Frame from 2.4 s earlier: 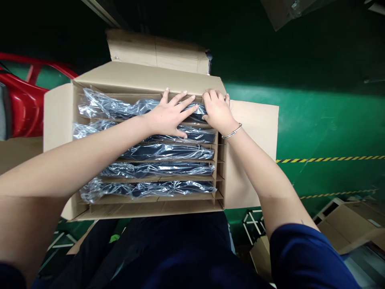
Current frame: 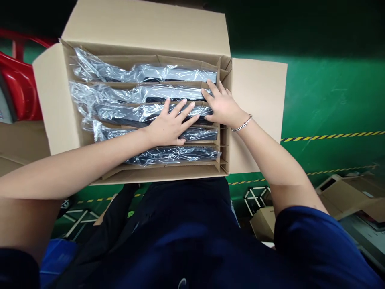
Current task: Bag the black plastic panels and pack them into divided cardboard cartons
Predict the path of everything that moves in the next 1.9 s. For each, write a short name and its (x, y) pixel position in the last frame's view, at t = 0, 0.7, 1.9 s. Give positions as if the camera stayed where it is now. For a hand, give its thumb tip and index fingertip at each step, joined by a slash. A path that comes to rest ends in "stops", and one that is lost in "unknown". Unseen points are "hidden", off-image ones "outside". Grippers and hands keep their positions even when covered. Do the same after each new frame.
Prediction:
left hand: (187, 139)/(199, 115) (192, 137)/(194, 101) (184, 150)/(193, 119)
right hand: (203, 120)/(201, 90) (211, 137)/(205, 105) (209, 148)/(201, 130)

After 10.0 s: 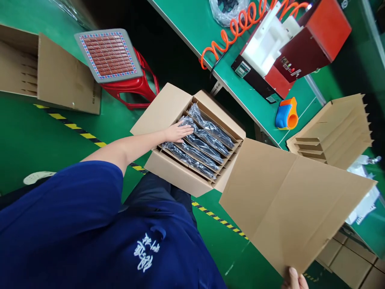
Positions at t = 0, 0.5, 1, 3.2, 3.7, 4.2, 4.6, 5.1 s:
cardboard carton of bagged panels: (196, 143) (196, 143) (172, 136) (203, 142) (197, 143) (192, 152) (194, 149) (195, 149)
flat cardboard sheet: hidden (290, 197) (213, 157) (224, 143) stops
blue and orange tape dispenser: (286, 115) (286, 115) (286, 115) (286, 115) (286, 115) (286, 115) (286, 115) (223, 142)
left hand: (182, 140)/(193, 132) (172, 149)/(184, 139) (139, 134)/(138, 133) (173, 135)/(169, 127) (159, 147)/(157, 141) unknown

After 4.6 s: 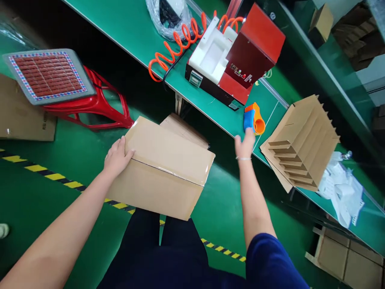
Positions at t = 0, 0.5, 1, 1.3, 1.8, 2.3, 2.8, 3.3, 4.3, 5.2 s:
cardboard carton of bagged panels: (161, 169) (160, 168) (148, 181) (154, 166) (161, 166) stops
blue and orange tape dispenser: (253, 120) (191, 156) (187, 155) (185, 153) (164, 172) (159, 169) (155, 164) (172, 177) (217, 186) (205, 210)
left hand: (134, 148)/(123, 136) (132, 152)/(119, 136) (57, 219)/(67, 197) (130, 155)/(124, 141) (140, 158)/(144, 161) (102, 139)/(106, 139) (126, 144)/(131, 145) (131, 159)/(136, 147) (217, 192)/(215, 190) (217, 173)/(213, 174)
right hand: (229, 138)/(233, 129) (199, 164)/(198, 160) (186, 164)/(188, 154) (184, 162)/(189, 146) (164, 185)/(163, 163) (159, 180)/(153, 166) (151, 175)/(146, 160) (173, 189)/(167, 175) (218, 194)/(221, 184) (199, 224)/(210, 210)

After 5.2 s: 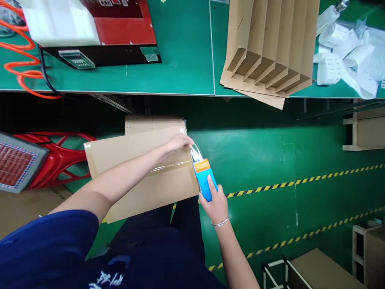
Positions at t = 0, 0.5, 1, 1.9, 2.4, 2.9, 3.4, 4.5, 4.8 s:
cardboard carton of bagged panels: (144, 174) (144, 174) (144, 174) (144, 174) (144, 174) (144, 174) (144, 174) (152, 169) (160, 169)
blue and orange tape dispenser: (205, 178) (201, 172) (208, 221) (195, 247) (98, 233) (88, 224) (114, 230) (189, 51) (189, 51)
left hand: (194, 141)/(191, 144) (184, 125)/(182, 128) unknown
right hand: (203, 192)/(208, 176) (197, 186)/(203, 170) (208, 240)/(210, 221) (187, 256)/(199, 251) (93, 254)/(108, 228) (73, 254)/(95, 228) (107, 241)/(125, 223) (210, 185)/(211, 180) (198, 188)/(196, 183)

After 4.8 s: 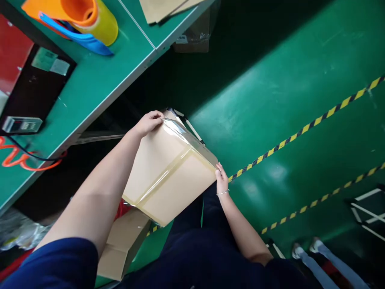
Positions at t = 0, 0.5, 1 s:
left hand: (163, 120)/(164, 120) (162, 109)/(162, 113) (133, 197)/(127, 194)
right hand: (217, 170)/(215, 165) (216, 154)/(214, 152) (197, 129)/(197, 123)

